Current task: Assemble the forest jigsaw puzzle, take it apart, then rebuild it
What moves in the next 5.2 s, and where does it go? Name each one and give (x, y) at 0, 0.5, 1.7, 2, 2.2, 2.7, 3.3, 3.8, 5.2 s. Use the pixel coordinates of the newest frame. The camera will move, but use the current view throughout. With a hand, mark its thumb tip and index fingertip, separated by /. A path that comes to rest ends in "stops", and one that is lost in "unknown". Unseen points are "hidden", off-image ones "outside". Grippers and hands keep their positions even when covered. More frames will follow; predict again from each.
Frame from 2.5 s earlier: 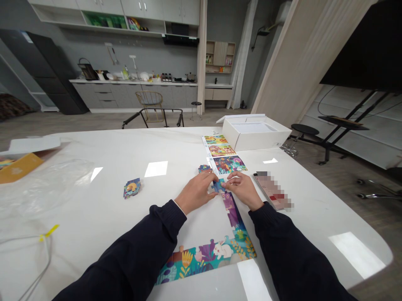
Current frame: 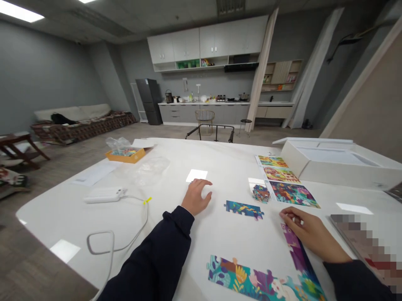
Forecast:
puzzle piece with orange moon: (194, 187) (194, 186) (221, 211) (226, 215) (226, 213) (224, 206) (221, 201) (221, 202) (220, 206)
left hand: (209, 194)/(212, 187) (195, 191)/(195, 181) (225, 219)/(226, 208) (229, 224)/(231, 206) (228, 221)/(231, 204) (225, 213)/(227, 199) (221, 207)/(222, 196) (220, 208)/(223, 198) (220, 210)/(223, 208)

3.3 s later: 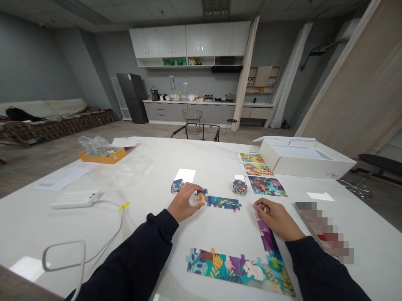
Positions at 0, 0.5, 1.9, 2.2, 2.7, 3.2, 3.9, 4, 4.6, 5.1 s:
dark blue puzzle piece: (177, 184) (177, 184) (177, 184) (177, 184) (177, 184) (177, 184) (177, 184) (177, 184) (178, 183) (197, 191)
left hand: (202, 202)/(203, 191) (201, 203)/(204, 194) (202, 205)/(204, 203) (201, 205)/(205, 203) (201, 205)/(205, 203) (201, 206)/(206, 199) (201, 204)/(203, 196) (191, 191)/(192, 185) (181, 188)/(180, 179) (199, 197)/(199, 184)

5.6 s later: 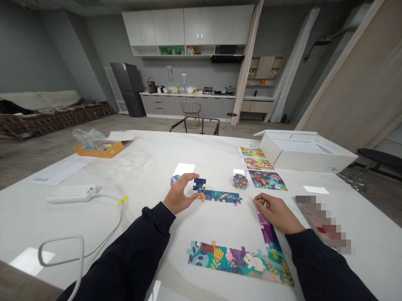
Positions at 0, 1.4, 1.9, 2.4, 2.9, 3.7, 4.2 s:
dark blue puzzle piece: (199, 184) (191, 193) stops
teal leafy corner puzzle piece: (175, 179) (175, 179) (175, 179) (177, 179) (181, 181) (184, 186) (191, 189)
left hand: (200, 192)/(199, 177) (193, 199)/(195, 196) (193, 200)/(196, 198) (177, 183)/(175, 174) (182, 188)/(181, 178) (185, 192)/(186, 182) (189, 192)/(188, 184)

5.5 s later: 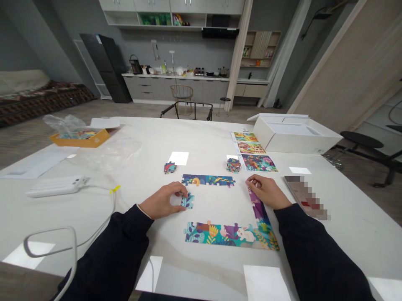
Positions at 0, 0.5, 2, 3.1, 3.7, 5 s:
teal leafy corner puzzle piece: (188, 201) (191, 203) (177, 229) stops
red and teal puzzle piece: (170, 167) (170, 167) (170, 167) (170, 167) (170, 166) (180, 167)
left hand: (186, 207)/(186, 199) (188, 208)/(189, 200) (172, 240)/(184, 238) (171, 229)/(180, 220) (172, 171)/(170, 160) (185, 175)/(177, 165)

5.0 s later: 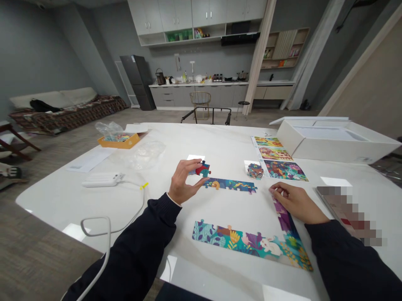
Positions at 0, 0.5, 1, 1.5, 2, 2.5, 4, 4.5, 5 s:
red and teal puzzle piece: (202, 170) (211, 186) (203, 213) stops
puzzle piece with red animal face: hidden hidden (191, 170) (191, 170) (191, 170) (190, 170) (207, 201) stops
left hand: (207, 178)/(202, 168) (215, 194)/(216, 180) (207, 228)/(211, 212) (207, 215)/(209, 207) (207, 209)/(208, 202) (193, 175)/(190, 166) (206, 204)/(208, 204) stops

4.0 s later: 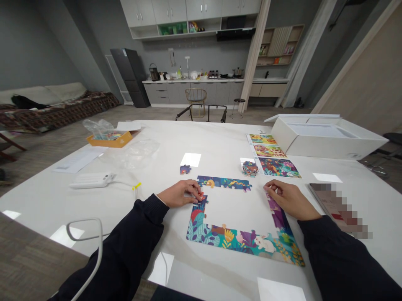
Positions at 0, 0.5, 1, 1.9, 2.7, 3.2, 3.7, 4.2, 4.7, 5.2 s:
dark purple puzzle piece: (185, 169) (185, 169) (185, 169) (184, 169) (198, 190) (199, 188) (202, 189) (200, 185) (202, 188) (202, 188)
left hand: (201, 203)/(202, 202) (201, 204)/(201, 203) (200, 204)/(201, 204) (185, 172)/(184, 165) (201, 196)/(203, 192) (201, 191)/(201, 185) (204, 190)/(207, 185) (208, 187)/(209, 180) (202, 193)/(204, 190) (199, 191)/(205, 190)
right hand: (265, 188)/(265, 190) (265, 188)/(265, 190) (265, 188)/(265, 190) (265, 188)/(265, 190) (265, 187)/(265, 190) (265, 187)/(265, 189) (265, 187)/(265, 189) (265, 187)/(265, 190) (266, 187)/(266, 190) (256, 195)/(249, 190)

